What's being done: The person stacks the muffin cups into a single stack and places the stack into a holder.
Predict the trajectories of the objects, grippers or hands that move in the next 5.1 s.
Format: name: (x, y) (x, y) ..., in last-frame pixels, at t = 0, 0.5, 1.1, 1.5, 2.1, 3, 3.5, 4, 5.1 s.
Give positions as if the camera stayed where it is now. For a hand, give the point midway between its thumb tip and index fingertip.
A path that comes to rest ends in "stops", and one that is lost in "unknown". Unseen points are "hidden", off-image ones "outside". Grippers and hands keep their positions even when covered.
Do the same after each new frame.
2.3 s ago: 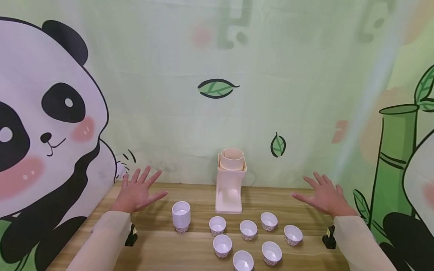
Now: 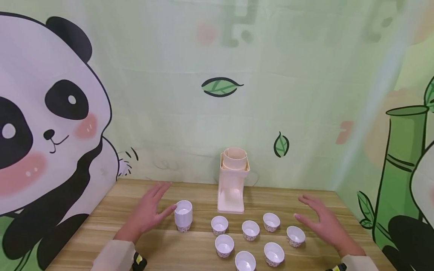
white patterned muffin cup: (296, 236) (296, 236) (296, 236) (296, 236) (296, 236) (295, 236) (296, 235) (297, 234) (289, 224)
left hand: (175, 190) (177, 196) (177, 200) (179, 199) (181, 201) stops
right hand: (289, 201) (288, 207) (289, 214) (288, 221) (287, 224) (285, 227) (285, 226) (286, 224) (279, 215)

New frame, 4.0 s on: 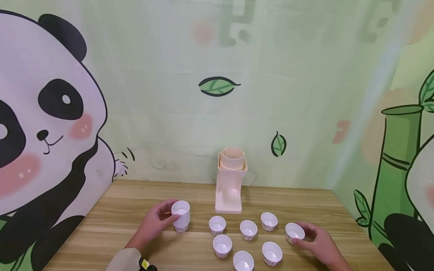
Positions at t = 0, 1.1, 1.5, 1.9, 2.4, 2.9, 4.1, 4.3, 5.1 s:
white patterned muffin cup: (295, 233) (286, 223) (281, 221) (277, 219) (270, 216) (261, 215) (236, 213) (233, 212) (220, 206)
right hand: (284, 224) (277, 215) (273, 213) (269, 211) (264, 208) (254, 207) (231, 204) (229, 203) (217, 198)

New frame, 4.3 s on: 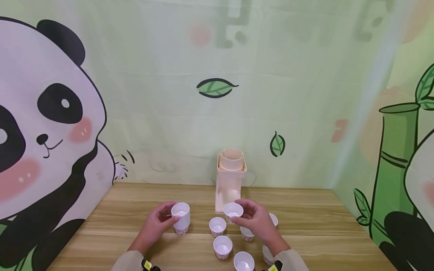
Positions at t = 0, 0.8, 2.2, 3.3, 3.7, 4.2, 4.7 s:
white patterned muffin cup: (233, 213) (220, 207) (197, 205) (186, 204) (182, 204) (181, 205) (180, 207)
right hand: (229, 204) (217, 199) (197, 198) (186, 197) (183, 196) stops

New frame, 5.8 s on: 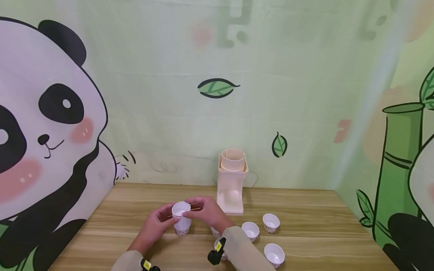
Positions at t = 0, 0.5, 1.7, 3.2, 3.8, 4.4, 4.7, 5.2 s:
right hand: (184, 202) (183, 202) (184, 202) (212, 205) (230, 210) (251, 220) (259, 226) (263, 232)

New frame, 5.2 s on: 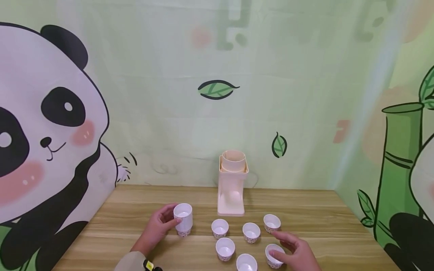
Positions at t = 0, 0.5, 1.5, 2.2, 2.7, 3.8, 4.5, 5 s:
white patterned muffin cup: (275, 256) (275, 256) (275, 255) (275, 254) (272, 247) (257, 233) (247, 226) (237, 221)
right hand: (264, 233) (265, 238) (266, 243) (265, 242) (263, 236) (250, 223) (242, 216) (232, 211)

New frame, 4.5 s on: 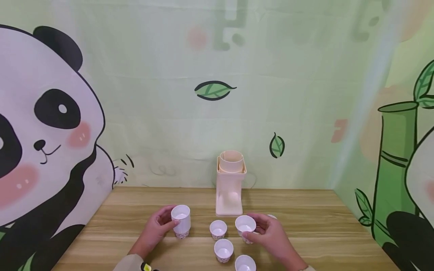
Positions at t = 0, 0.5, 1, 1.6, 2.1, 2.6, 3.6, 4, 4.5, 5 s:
white patterned muffin cup: (245, 227) (235, 222) (229, 220) (221, 213) (213, 210) (205, 209) (191, 204) (187, 204) (184, 205) (182, 205)
right hand: (240, 217) (231, 212) (225, 210) (217, 205) (211, 202) (203, 201) (191, 196) (186, 196) (184, 197) (182, 197)

